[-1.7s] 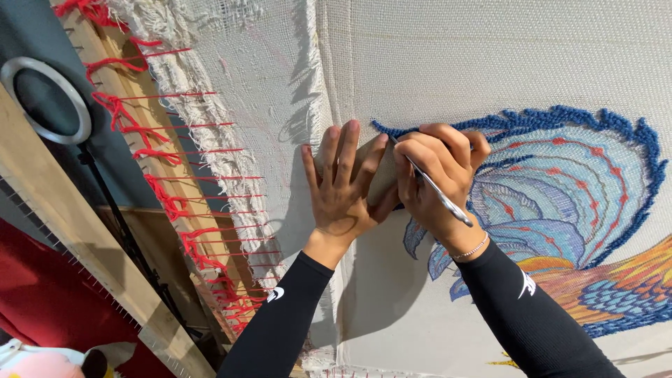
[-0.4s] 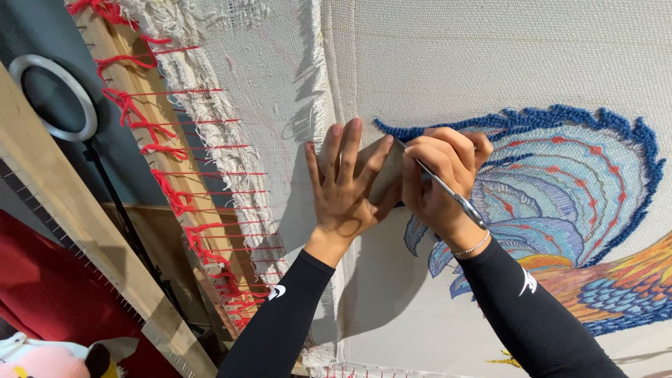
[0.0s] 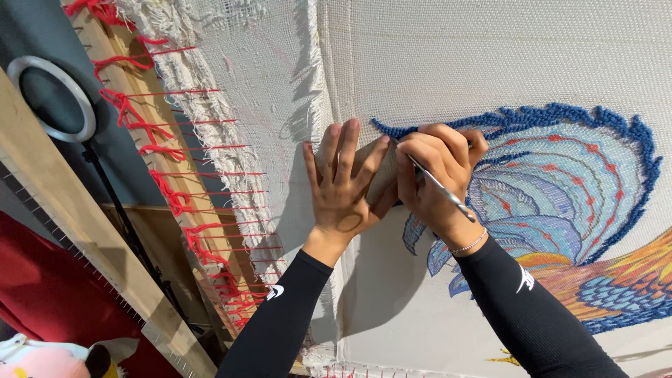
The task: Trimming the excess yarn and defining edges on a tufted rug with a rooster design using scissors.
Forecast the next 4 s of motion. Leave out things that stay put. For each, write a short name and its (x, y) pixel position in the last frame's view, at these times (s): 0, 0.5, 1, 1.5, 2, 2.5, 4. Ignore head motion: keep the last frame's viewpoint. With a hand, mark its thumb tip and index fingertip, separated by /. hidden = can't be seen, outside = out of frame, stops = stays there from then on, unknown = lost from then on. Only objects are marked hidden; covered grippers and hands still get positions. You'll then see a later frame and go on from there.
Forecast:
silver metal scissors: (438, 185) (436, 183) (478, 203) (492, 207) (472, 197) (473, 197) (464, 188)
left hand: (404, 181)/(385, 137) (403, 180)/(384, 136) (405, 182)/(380, 138) (413, 194)/(393, 145) (425, 200)/(411, 149) (423, 199)/(413, 150) (421, 192)/(410, 145)
right hand: (401, 147)/(403, 148) (402, 147)/(402, 147) (440, 166)/(445, 169) (455, 171)/(461, 174) (437, 159)/(443, 163) (438, 163)/(443, 164) (430, 152)/(434, 154)

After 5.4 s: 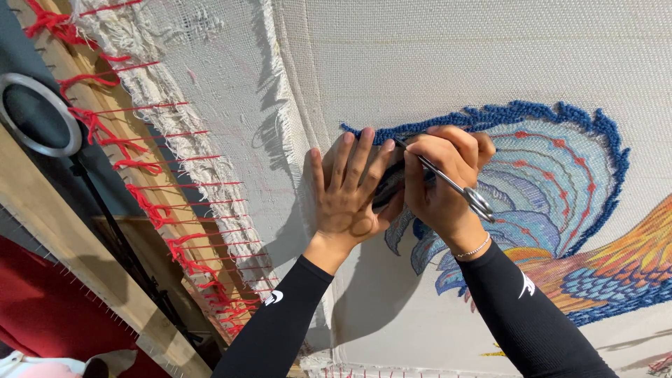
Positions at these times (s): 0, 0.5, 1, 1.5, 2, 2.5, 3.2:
silver metal scissors: (445, 180) (443, 180) (444, 179) (442, 182) (446, 180) (521, 204) (528, 198)
left hand: (404, 189)/(390, 144) (403, 187)/(383, 141) (402, 186)/(384, 142) (403, 188)/(387, 142) (405, 190)/(387, 142) (409, 193)/(391, 144) (421, 192)/(393, 137)
right hand: (409, 147)/(413, 148) (407, 149)/(408, 150) (408, 148)/(410, 149) (406, 150)/(408, 151) (410, 151)/(413, 149) (467, 169)/(482, 166) (484, 162)/(495, 159)

